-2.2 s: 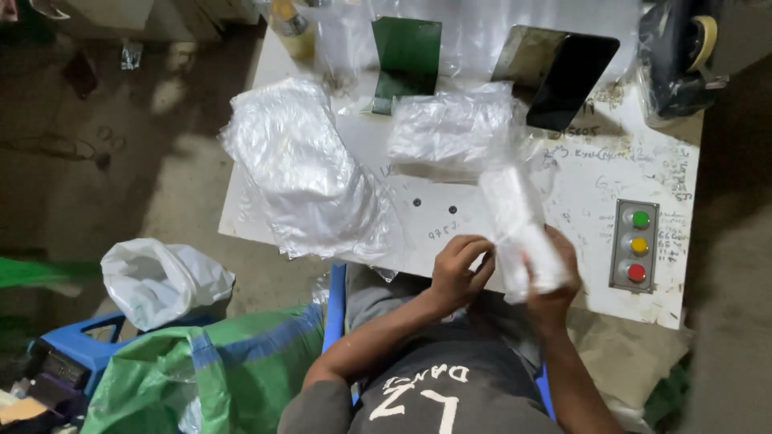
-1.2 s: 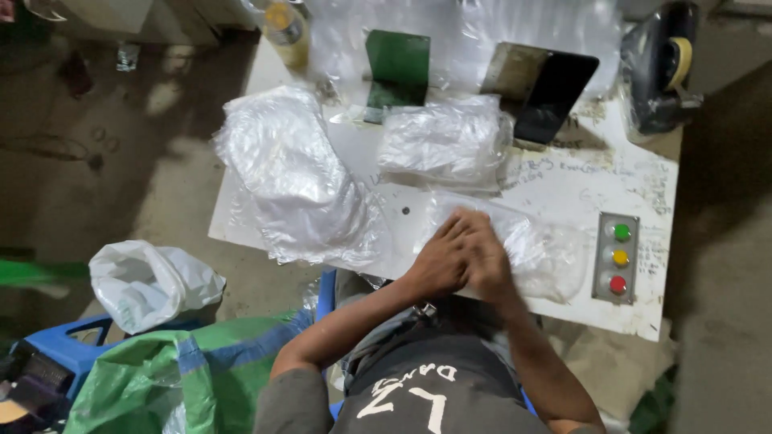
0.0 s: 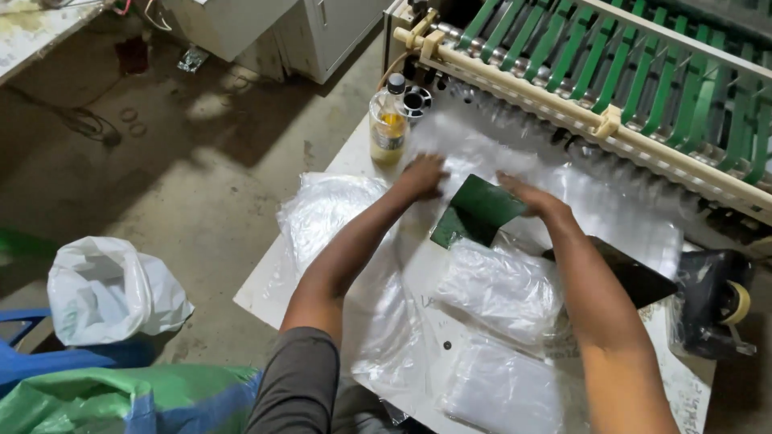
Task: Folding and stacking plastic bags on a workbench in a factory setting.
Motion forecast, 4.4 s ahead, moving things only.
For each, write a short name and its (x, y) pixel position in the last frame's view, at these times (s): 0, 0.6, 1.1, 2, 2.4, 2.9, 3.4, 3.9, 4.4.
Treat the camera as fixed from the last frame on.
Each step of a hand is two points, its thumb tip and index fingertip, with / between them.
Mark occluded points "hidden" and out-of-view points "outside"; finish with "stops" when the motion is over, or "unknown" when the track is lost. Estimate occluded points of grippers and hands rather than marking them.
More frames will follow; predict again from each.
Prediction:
folded packet of clear plastic bags: (501, 388) (533, 394) (501, 431) outside (512, 377) (504, 383) outside outside hidden
left hand: (449, 189)/(458, 166) (486, 386)/(496, 368) (533, 412)/(547, 380) (524, 422)/(515, 414) (535, 423)/(534, 408) (548, 433)/(548, 432) outside outside (539, 419)/(533, 410)
right hand: (501, 192)/(496, 177) (498, 424)/(498, 400) (549, 416)/(556, 400) (567, 433)/(559, 433) outside/(739, 336) (673, 386)/(667, 380) outside/(560, 427) outside outside

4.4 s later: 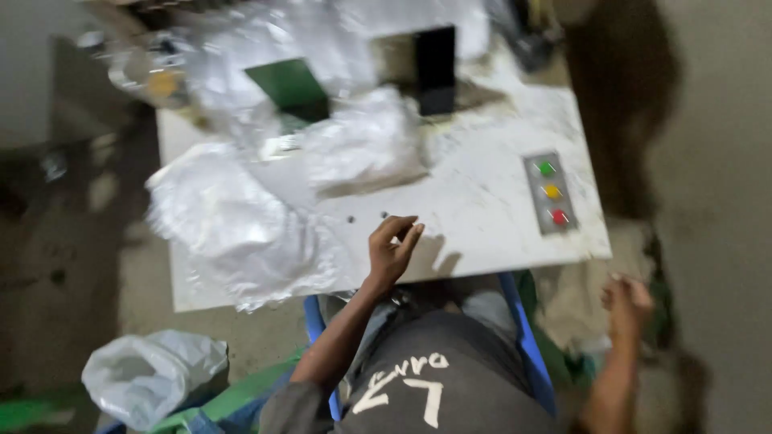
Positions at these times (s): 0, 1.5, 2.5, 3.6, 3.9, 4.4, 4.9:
stack of clear plastic bags: (259, 51) (206, 52) (414, 242) (428, 218) (415, 239) (421, 234) (428, 230)
stack of clear plastic bags: (404, 18) (440, 1) (513, 145) stops
left hand: (417, 224)/(415, 222) (241, 60)/(218, 63) (378, 228)/(381, 221) (385, 239)/(391, 250) (385, 226)/(384, 234) (395, 229)/(390, 221) (291, 251)/(277, 246)
right hand: (612, 279)/(610, 274) (458, 21)/(475, 12) (473, 208)/(442, 205) (462, 251)/(475, 218) (429, 263)/(409, 234) (437, 244)/(432, 233) (430, 268)/(422, 246)

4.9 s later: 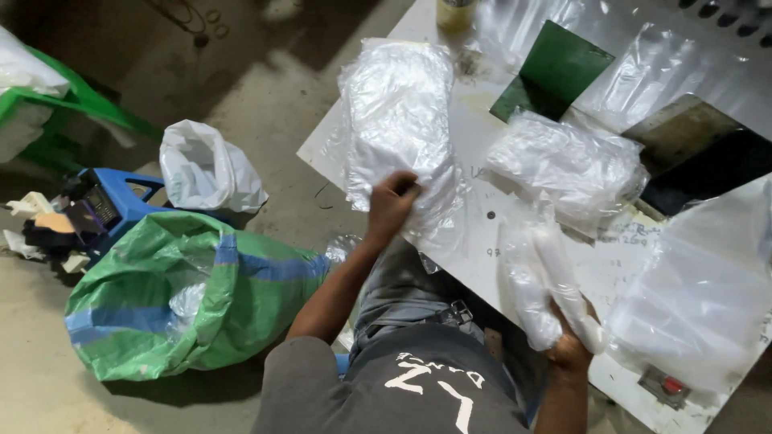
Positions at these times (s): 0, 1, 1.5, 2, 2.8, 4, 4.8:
stack of clear plastic bags: (545, 283) (569, 313) (538, 307) (580, 305) (574, 279) (546, 265) (569, 266)
clear plastic wrapper bag: (425, 199) (558, 270) (547, 276) (582, 291) (581, 280) (563, 267) (596, 275)
left hand: (431, 195)/(425, 181) (523, 257)/(515, 240) (519, 267)/(518, 259) (531, 266)/(557, 262) (553, 360)/(555, 356) (518, 265)/(534, 234) (520, 252)/(531, 233)
right hand: (524, 315)/(531, 292) (552, 346)/(559, 318) (544, 333)/(551, 325) (555, 324)/(569, 301) (592, 302)/(559, 291) (482, 256)/(518, 217) (706, 281)/(756, 279)

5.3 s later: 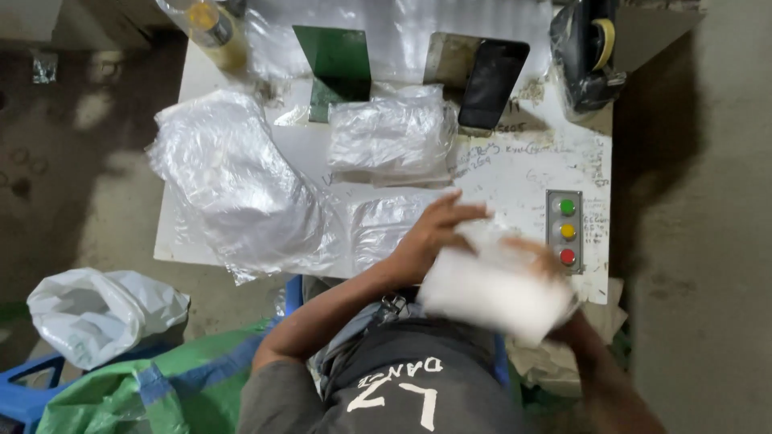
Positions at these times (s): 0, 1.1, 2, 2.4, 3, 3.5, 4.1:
stack of clear plastic bags: (392, 229) (392, 229) (392, 229) (404, 233) (408, 244) (400, 283) (493, 249)
stack of clear plastic bags: (497, 287) (421, 355) (402, 220) (412, 227) (417, 238) (429, 259) (510, 225)
clear plastic wrapper bag: (392, 229) (392, 229) (392, 229) (407, 228) (405, 241) (398, 286) (492, 257)
clear plastic wrapper bag: hidden hidden hidden hidden hidden (322, 247) (411, 245)
left hand: (473, 259)/(478, 244) (362, 310)/(364, 299) (380, 246)/(355, 226) (398, 238)/(388, 208) (391, 242)/(362, 210) (325, 229)/(317, 221) (384, 219)/(392, 222)
right hand: (508, 305)/(512, 255) (433, 348)/(396, 342) (428, 245)/(441, 220) (339, 267)/(330, 228) (457, 227)/(456, 218) (433, 282)/(425, 251) (515, 261)/(530, 247)

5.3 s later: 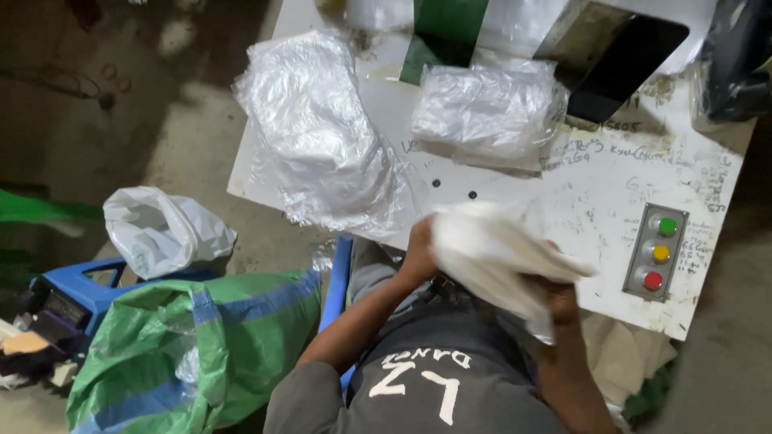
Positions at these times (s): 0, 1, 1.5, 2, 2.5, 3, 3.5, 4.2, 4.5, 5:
stack of clear plastic bags: (495, 265) (486, 219) (486, 224) (513, 221) (505, 243) (491, 270) (484, 287) (465, 216) (448, 207) (461, 207)
stack of clear plastic bags: (509, 247) (486, 219) (486, 223) (514, 220) (505, 243) (491, 270) (485, 287) (466, 216) (449, 207) (462, 207)
clear plastic wrapper bag: (489, 241) (491, 223) (495, 224) (522, 221) (512, 233) (492, 267) (485, 287) (466, 216) (449, 207) (462, 207)
left hand: (461, 232)/(450, 240) (523, 282)/(519, 279) (515, 306)/(526, 262) (477, 218)/(485, 188) (475, 252)/(478, 231) (507, 236)/(510, 214) (487, 245)/(483, 236) (454, 231)/(453, 218) (441, 226)/(437, 214) (477, 238)/(471, 226)
right hand: (515, 270)/(526, 245) (530, 237)/(519, 233) (595, 215)/(602, 203) (431, 218)/(456, 175) (516, 229)/(524, 208) (524, 232)/(526, 228) (498, 254)/(514, 247) outside outside/(770, 80) (711, 152)/(707, 153)

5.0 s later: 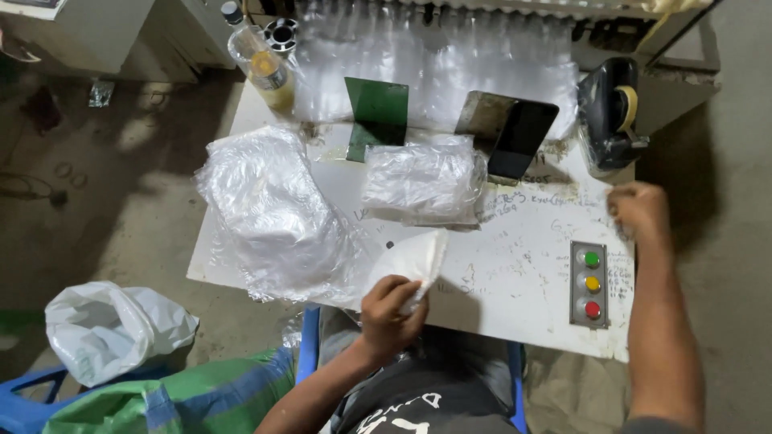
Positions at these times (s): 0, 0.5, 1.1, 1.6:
stack of clear plastic bags: (408, 265) (446, 284) (668, 308) hidden
stack of clear plastic bags: (408, 265) (446, 284) (668, 308) hidden
clear plastic wrapper bag: (408, 265) (446, 284) (668, 308) hidden
left hand: (425, 292)/(418, 281) (466, 302)/(464, 296) (453, 295)/(451, 290) (447, 287)/(446, 285)
right hand: (606, 195)/(603, 196) (467, 301)/(474, 269) (659, 325)/(674, 352) (560, 395)/(573, 402)

